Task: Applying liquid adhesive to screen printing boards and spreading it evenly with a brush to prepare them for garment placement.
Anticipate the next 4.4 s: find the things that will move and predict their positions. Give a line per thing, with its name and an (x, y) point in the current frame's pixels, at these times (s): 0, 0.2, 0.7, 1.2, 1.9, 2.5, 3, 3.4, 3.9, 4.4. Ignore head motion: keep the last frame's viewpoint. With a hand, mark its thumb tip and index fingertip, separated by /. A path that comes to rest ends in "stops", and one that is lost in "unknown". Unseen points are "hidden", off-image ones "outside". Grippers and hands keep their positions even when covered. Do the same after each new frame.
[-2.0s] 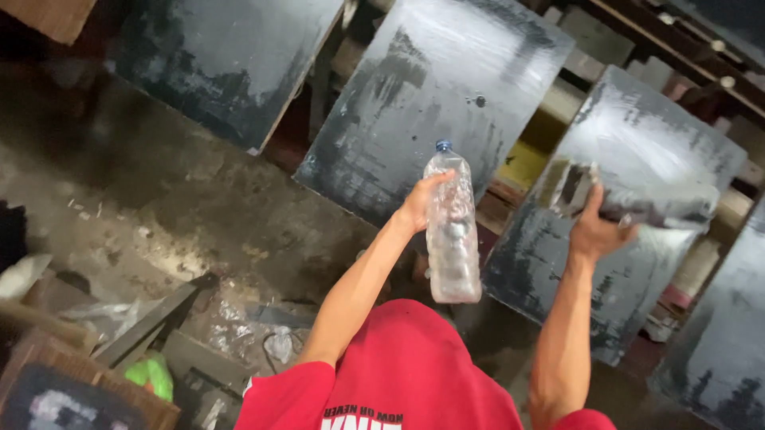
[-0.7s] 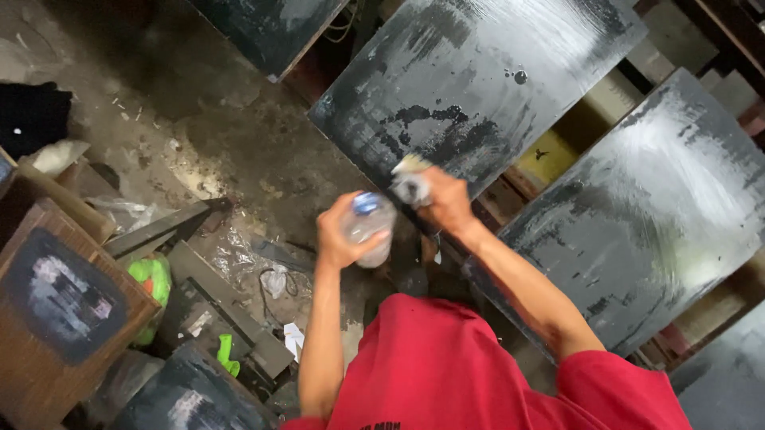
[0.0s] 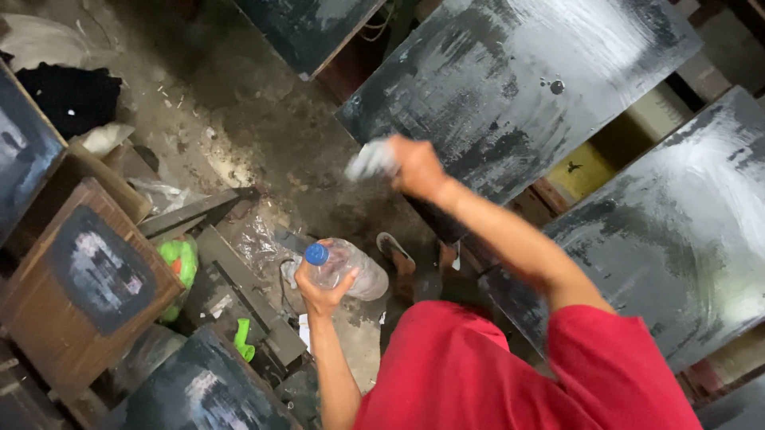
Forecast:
clear plastic bottle with blue cap: (348, 269) (346, 280) (358, 275) (373, 256) (474, 234) (403, 206) (352, 256) (332, 270) (309, 254) (290, 240)
wide brush with wrapped handle: (374, 160) (468, 33) (405, 122) (436, 228) (608, 151) (607, 158) (429, 134) (388, 116) (489, 115) (586, 133)
left hand: (355, 271)/(331, 247) (354, 280)/(330, 256) (371, 276)/(350, 252) (385, 256)/(369, 232) (495, 176)/(498, 183) (425, 168)/(417, 153) (367, 253)/(342, 225) (342, 263)/(318, 240) (317, 251)/(299, 221) (298, 236)/(288, 204)
right hand: (393, 159)/(379, 145) (456, 24)/(464, 24) (411, 137)/(422, 124) (443, 229)/(442, 223) (591, 139)/(607, 144) (581, 148)/(592, 154) (435, 147)/(439, 140) (395, 111)/(391, 107) (455, 128)/(465, 126) (560, 123)/(571, 129)

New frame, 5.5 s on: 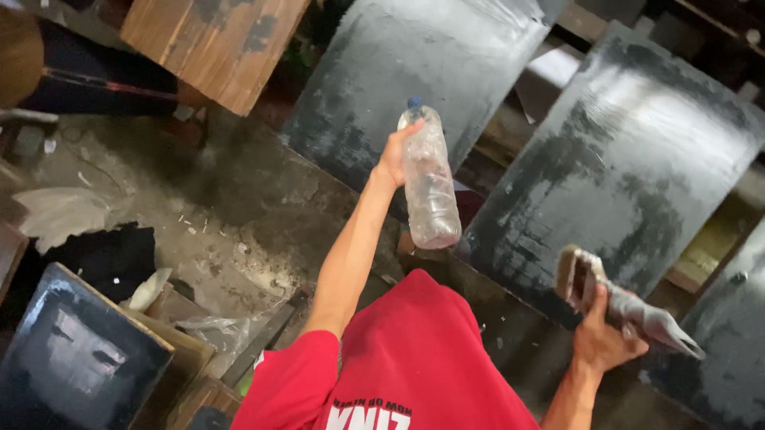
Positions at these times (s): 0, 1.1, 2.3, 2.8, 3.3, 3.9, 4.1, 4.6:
clear plastic bottle with blue cap: (428, 177) (427, 146) (307, 249) (292, 259) (294, 260) (302, 275) (311, 291) (358, 356)
wide brush with wrapped handle: (622, 302) (598, 285) (406, 22) (372, 35) (301, 152) (352, 209) (453, 122) (413, 239)
left hand: (422, 125)/(429, 135) (416, 92)/(425, 100) (320, 242)/(298, 221) (300, 249)/(279, 237) (301, 254)/(273, 236) (311, 268)/(284, 247) (316, 283)/(289, 264) (357, 347)/(333, 330)
right hand: (607, 285)/(620, 301) (578, 266)/(596, 285) (396, 39)/(396, 46) (382, 44)/(384, 41) (304, 153)/(306, 142) (360, 207)/(352, 193) (432, 131)/(449, 117) (425, 231)/(417, 229)

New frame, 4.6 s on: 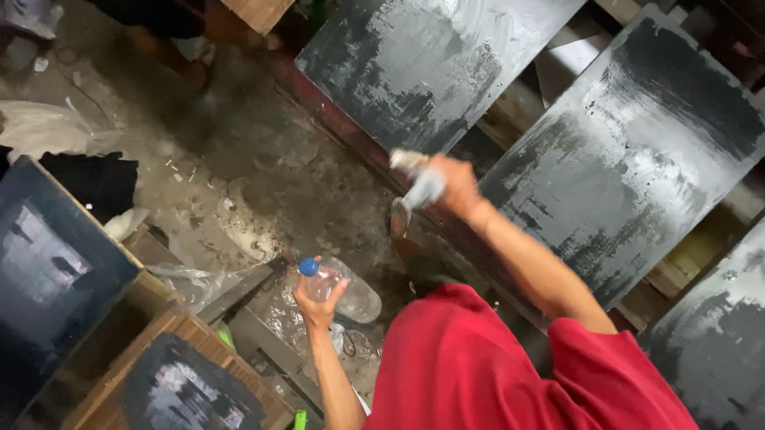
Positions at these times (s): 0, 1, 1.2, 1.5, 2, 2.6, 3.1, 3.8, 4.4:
clear plastic bottle with blue cap: (342, 289) (302, 202) (295, 187) (294, 186) (289, 172) (291, 162) (305, 157) (233, 208) (195, 95)
wide brush with wrapped handle: (417, 179) outside outside outside outside outside outside outside outside
left hand: (343, 279)/(320, 259) (298, 194)/(274, 180) (290, 178)/(268, 166) (292, 177)/(274, 172) (282, 166)/(264, 154) (290, 152)/(270, 134) (307, 152)/(284, 130) (245, 202)/(224, 179) (193, 73)/(189, 54)
right hand: (431, 172)/(424, 169) outside outside outside outside outside (496, 8)/(501, 11) outside outside

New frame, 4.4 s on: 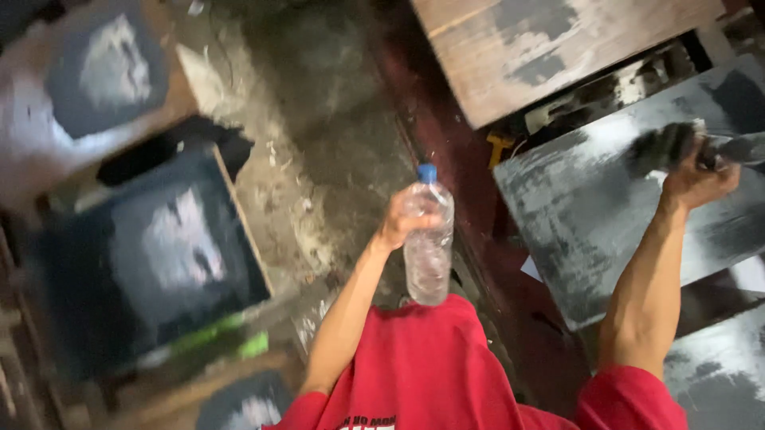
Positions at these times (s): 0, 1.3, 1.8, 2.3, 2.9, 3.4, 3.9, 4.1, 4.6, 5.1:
clear plastic bottle with blue cap: (428, 238) (518, 89) (474, 31) (423, 77) (419, 93) (415, 112) (409, 110) (403, 113) (387, 99) (410, 61)
wide brush with wrapped handle: (708, 149) (640, 132) (579, 7) outside (467, 25) (506, 71) (540, 55) (501, 59) (430, 14) outside
left hand: (438, 223)/(437, 198) (547, 36)/(553, 54) (491, 48)/(509, 7) (436, 84)/(433, 55) (430, 94)/(425, 67) (426, 114)/(420, 86) (417, 114)/(414, 85) (408, 116)/(403, 89) (396, 98)/(386, 75) (432, 32)/(426, 32)
right hand: (696, 128)/(703, 152) (630, 112)/(655, 145) (556, 9)/(571, 5) (501, 3)/outside (482, 30)/(474, 6) (526, 65)/(523, 56) (541, 68)/(543, 59) (502, 65)/(511, 62) (441, 9)/(437, 15) outside

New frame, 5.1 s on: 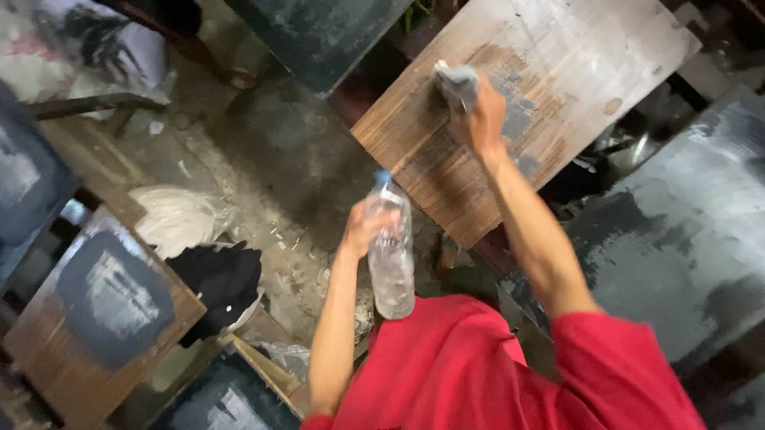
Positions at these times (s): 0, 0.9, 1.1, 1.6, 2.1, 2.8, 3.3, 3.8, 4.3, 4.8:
clear plastic bottle with blue cap: (390, 248) (343, 185) (321, 191) (296, 193) (317, 188) (345, 188) (436, 180) (571, 94) (486, 30) (429, 61)
wide brush with wrapped handle: (457, 86) (455, 136) (378, 126) (376, 157) (455, 137) (450, 235) (512, 323) (551, 262) (676, 64) outside
left hand: (401, 215)/(394, 206) (366, 184)/(371, 153) (339, 198)/(343, 159) (312, 193)/(309, 162) (331, 192)/(332, 162) (359, 195)/(363, 166) (482, 145)/(485, 131) (633, 46)/(629, 64) outside (445, 70)/(459, 32)
right hand: (461, 87)/(461, 79) (446, 148)/(450, 147) (385, 130)/(390, 124) (393, 156)/(379, 145) (469, 148)/(473, 141) (453, 240)/(455, 227) (499, 304)/(507, 315) (539, 246)/(551, 254) (660, 47)/(666, 61) outside

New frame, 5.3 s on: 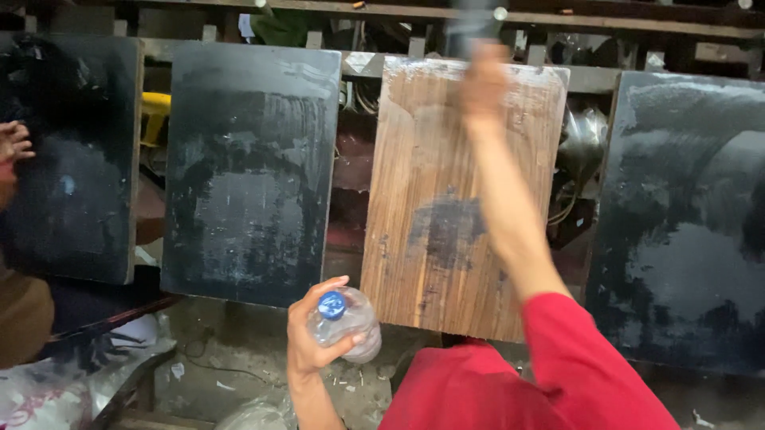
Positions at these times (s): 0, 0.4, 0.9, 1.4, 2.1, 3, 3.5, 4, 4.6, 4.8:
clear plastic bottle with blue cap: (347, 325) (353, 365) (346, 415) outside outside outside (362, 363) (307, 283) (273, 242) (260, 263)
wide brush with wrapped handle: (475, 33) (479, 89) (355, 144) (566, 156) (532, 121) (495, 344) (514, 290) (546, 295) (510, 240) (498, 232)
left hand: (363, 339)/(345, 288) (356, 379)/(339, 322) outside/(331, 369) outside/(341, 404) outside/(327, 418) outside/(343, 384) (323, 328)/(337, 316) (258, 249)/(285, 243) (226, 205)/(243, 210) (214, 227)/(234, 228)
right hand: (487, 63)/(477, 54) (476, 91)/(485, 90) (380, 142)/(370, 137) (545, 160)/(549, 154) (528, 108)/(530, 109) (500, 342)/(494, 335) (509, 287)/(518, 285) (513, 280)/(538, 282) (484, 243)/(510, 248) (477, 237)/(504, 248)

